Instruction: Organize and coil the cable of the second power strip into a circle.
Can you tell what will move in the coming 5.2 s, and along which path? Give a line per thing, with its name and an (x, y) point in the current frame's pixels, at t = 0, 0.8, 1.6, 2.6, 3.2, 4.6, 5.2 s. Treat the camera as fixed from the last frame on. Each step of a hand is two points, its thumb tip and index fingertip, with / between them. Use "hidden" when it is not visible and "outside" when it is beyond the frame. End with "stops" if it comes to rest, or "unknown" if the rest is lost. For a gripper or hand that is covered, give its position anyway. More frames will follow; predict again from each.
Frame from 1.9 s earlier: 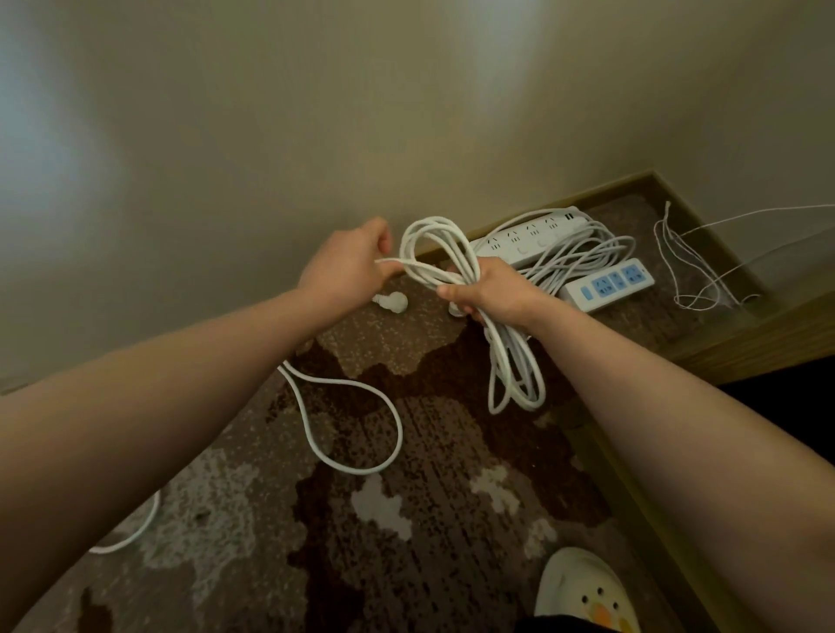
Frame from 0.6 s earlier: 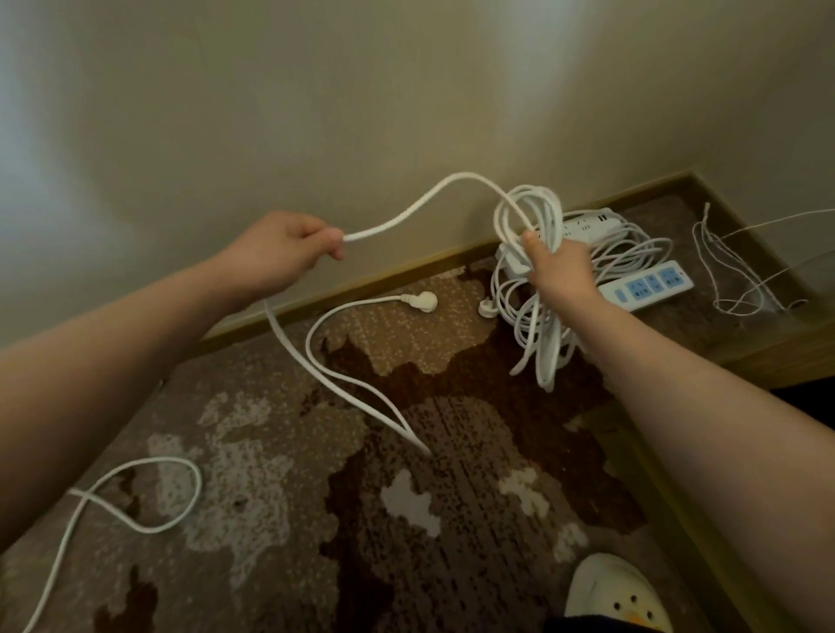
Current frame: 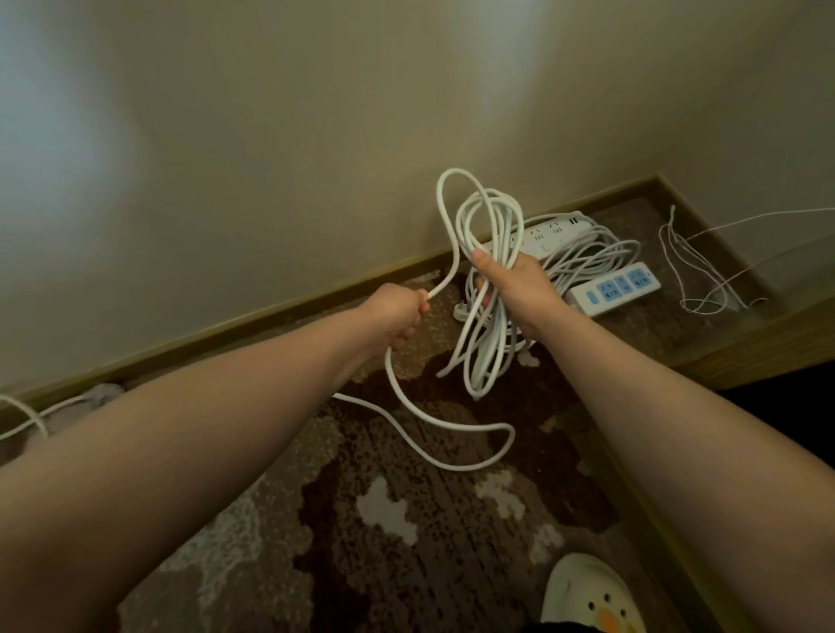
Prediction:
long white power cable with plug: (491, 285) (485, 282) (502, 260) (541, 253) (464, 286) (480, 299) (512, 292)
left hand: (419, 299)/(424, 310) (459, 309)/(450, 328) (444, 307)/(462, 324) (297, 373)/(314, 369) (464, 327)/(437, 319) (474, 282)/(468, 301) (385, 253)/(389, 268)
right hand: (473, 250)/(482, 278) (458, 274)/(460, 271) (477, 243)/(486, 240) (524, 225)/(537, 221) (439, 285)/(445, 287) (453, 319)/(438, 299) (477, 262)/(485, 279)

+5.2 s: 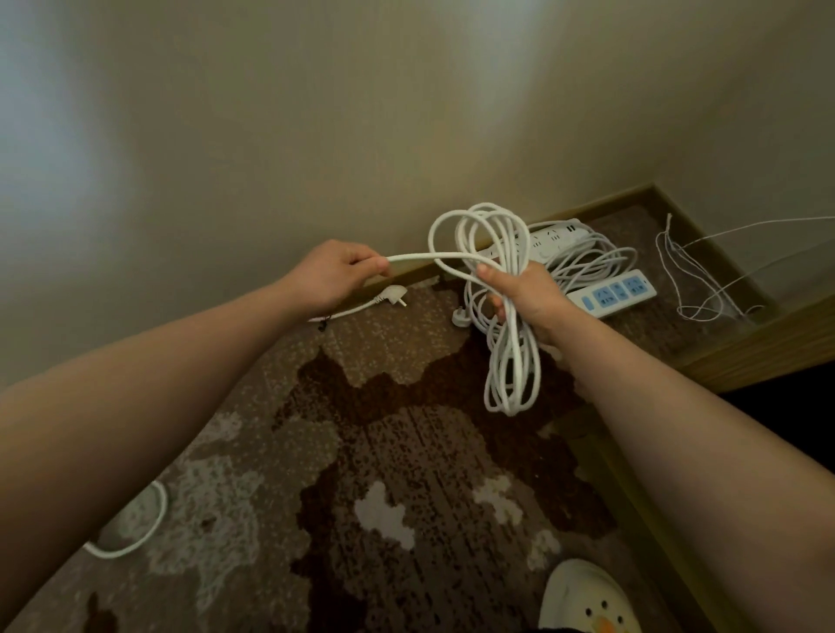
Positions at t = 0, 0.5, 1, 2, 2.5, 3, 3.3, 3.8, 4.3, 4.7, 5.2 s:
long white power cable with plug: (509, 298) (516, 296) (487, 294) (493, 272) (520, 277) (521, 273) (518, 269) (546, 263) (488, 287) (480, 283) (493, 287)
left hand: (384, 259)/(388, 274) (328, 228)/(335, 246) (411, 274)/(420, 292) (472, 313)/(470, 336) (457, 325)/(458, 336) (480, 352)/(481, 359) (436, 332)/(445, 336) (381, 366)/(418, 345) (398, 326)/(407, 320) (435, 300)/(446, 291) (405, 270)/(407, 271)
right hand: (474, 268)/(483, 285) (492, 251)/(494, 280) (466, 259)/(476, 292) (473, 264)/(477, 261) (506, 259)/(511, 258) (503, 262)/(512, 258) (500, 263)/(510, 256) (532, 247)/(544, 236) (466, 287)/(472, 273) (459, 284)/(468, 278) (474, 280)/(483, 278)

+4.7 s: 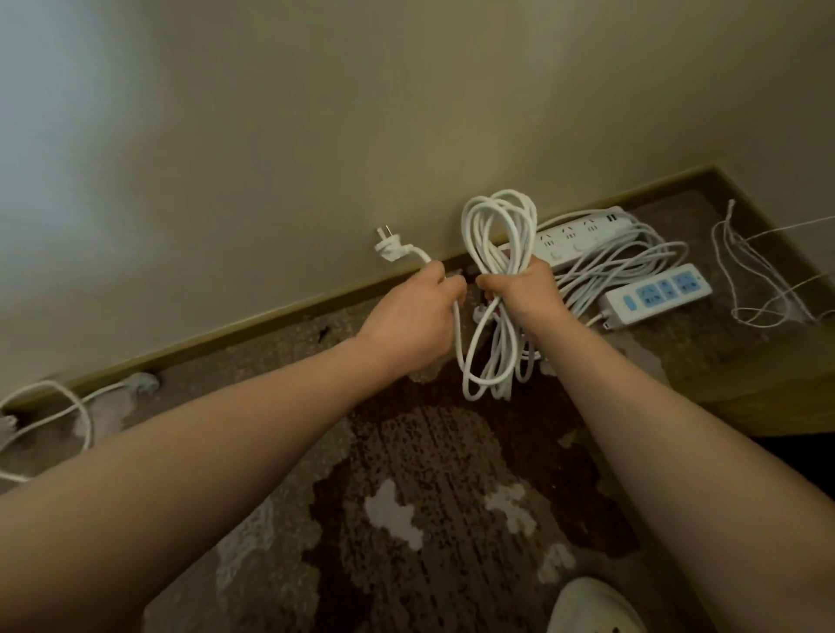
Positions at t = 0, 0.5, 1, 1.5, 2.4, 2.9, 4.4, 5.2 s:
long white power cable with plug: (498, 285) (518, 288) (514, 292) (509, 293) (536, 275) (529, 282) (521, 271) (638, 245)
white power strip with blue sockets: (656, 294) (656, 294) (656, 294) (656, 294) (656, 294) (656, 294) (646, 295) (671, 344)
left hand: (447, 304)/(460, 294) (419, 268)/(422, 269) (483, 297)/(503, 280) (527, 329)/(507, 272) (545, 332)/(550, 308) (532, 329)/(519, 325) (510, 306)/(508, 297) (614, 272)/(615, 265)
right hand: (477, 282)/(487, 277) (494, 279)/(504, 276) (503, 271)/(505, 276) (498, 270)/(500, 273) (527, 259)/(524, 259) (530, 255)/(545, 253) (597, 315)/(608, 300) (605, 350)/(625, 341)

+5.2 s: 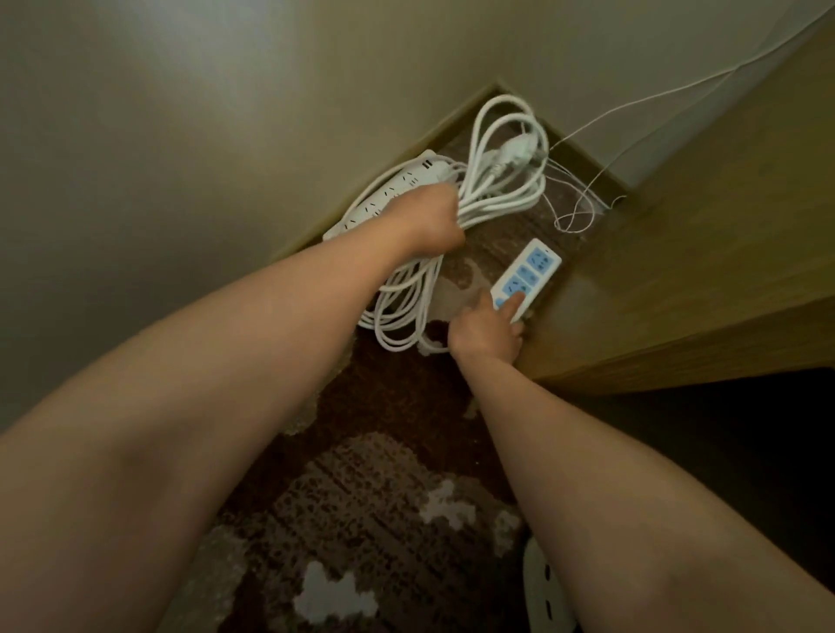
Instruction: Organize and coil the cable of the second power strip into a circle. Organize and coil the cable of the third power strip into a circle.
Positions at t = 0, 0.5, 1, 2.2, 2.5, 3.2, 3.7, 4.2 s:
long white power cable with plug: (467, 202) (456, 248) (447, 268) (433, 279) (420, 298) stops
left hand: (452, 232)/(451, 224) (448, 275)/(439, 233) (443, 301)/(461, 256) (403, 324)/(409, 280) (273, 361)/(290, 339) outside outside outside
right hand: (471, 309)/(485, 289) (484, 309)/(482, 292) (490, 296)/(489, 282) (478, 246)/(479, 239) (322, 290)/(311, 285) outside outside outside

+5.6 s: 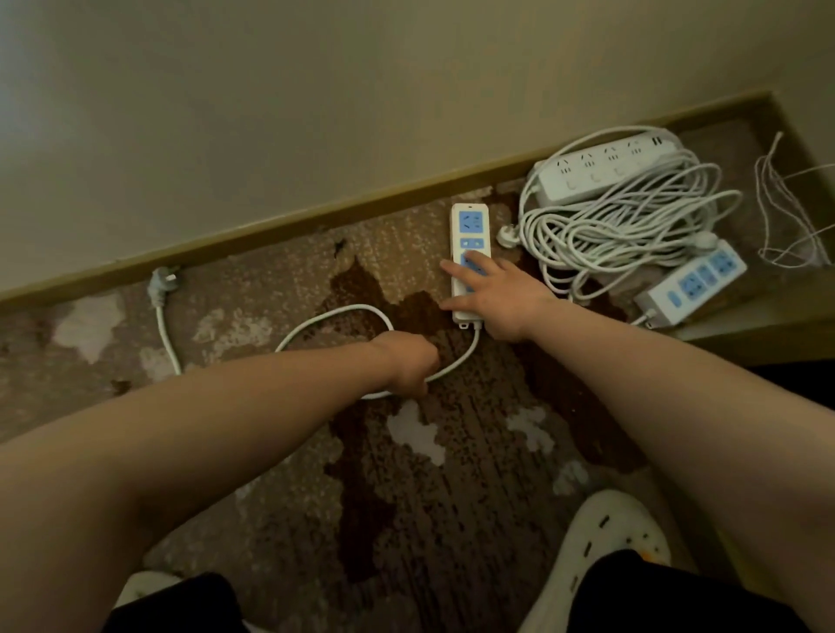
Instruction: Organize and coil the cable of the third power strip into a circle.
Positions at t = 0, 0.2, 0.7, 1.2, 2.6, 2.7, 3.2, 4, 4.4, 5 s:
white power strip with blue sockets and printed label: (471, 261) (469, 258) (485, 162) (648, 146) (622, 140) (629, 150) stops
short white power cable with plug: (365, 352) (335, 346) (240, 314) (301, 276) (326, 251) (326, 247) (330, 215) (288, 196) (436, 179) (510, 187)
left hand: (423, 384)/(415, 377) (412, 355)/(403, 359) (336, 132)/(345, 159) (371, 230)/(373, 252) (362, 193)/(367, 215) (365, 190)/(373, 208) (339, 154)/(353, 179) (311, 118)/(320, 156) (444, 153)/(453, 187) (473, 214)/(492, 232)
right hand: (488, 315)/(439, 300) (478, 311)/(439, 289) (444, 196)/(439, 136) (597, 182)/(596, 122) (554, 154)/(558, 129) (495, 166)/(490, 142) (427, 134)/(431, 157) (501, 20)/(504, 69) (524, 51)/(489, 82) (563, 78)/(545, 105)

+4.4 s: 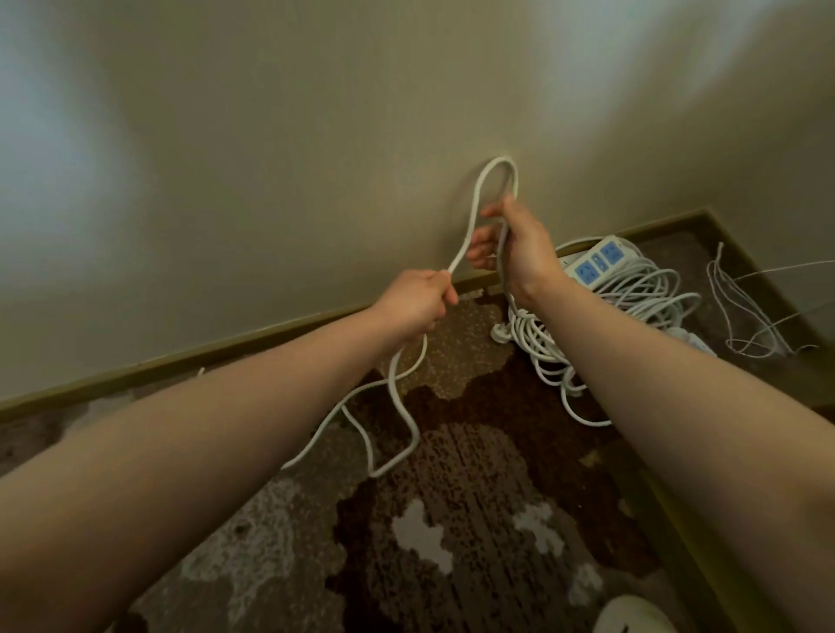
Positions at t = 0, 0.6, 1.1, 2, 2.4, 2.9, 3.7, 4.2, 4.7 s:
short white power cable with plug: (437, 294) (501, 298) (517, 292) (508, 264) (508, 252) (519, 254) (528, 255) (502, 244) (492, 217)
left hand: (444, 273)/(453, 301) (470, 320)/(487, 336) (478, 329)/(489, 350) (498, 284)/(489, 301) (505, 268)/(498, 288) (514, 258)/(508, 282) (509, 262)/(504, 280) (479, 243)/(469, 264) (389, 246)/(401, 268)
right hand: (504, 198)/(478, 219) (537, 215)/(525, 234) (532, 213)/(520, 230) (500, 226)/(497, 248) (495, 239)/(492, 262) (507, 237)/(489, 256) (527, 230)/(512, 257) (507, 246)/(535, 277) (534, 229)/(546, 273)

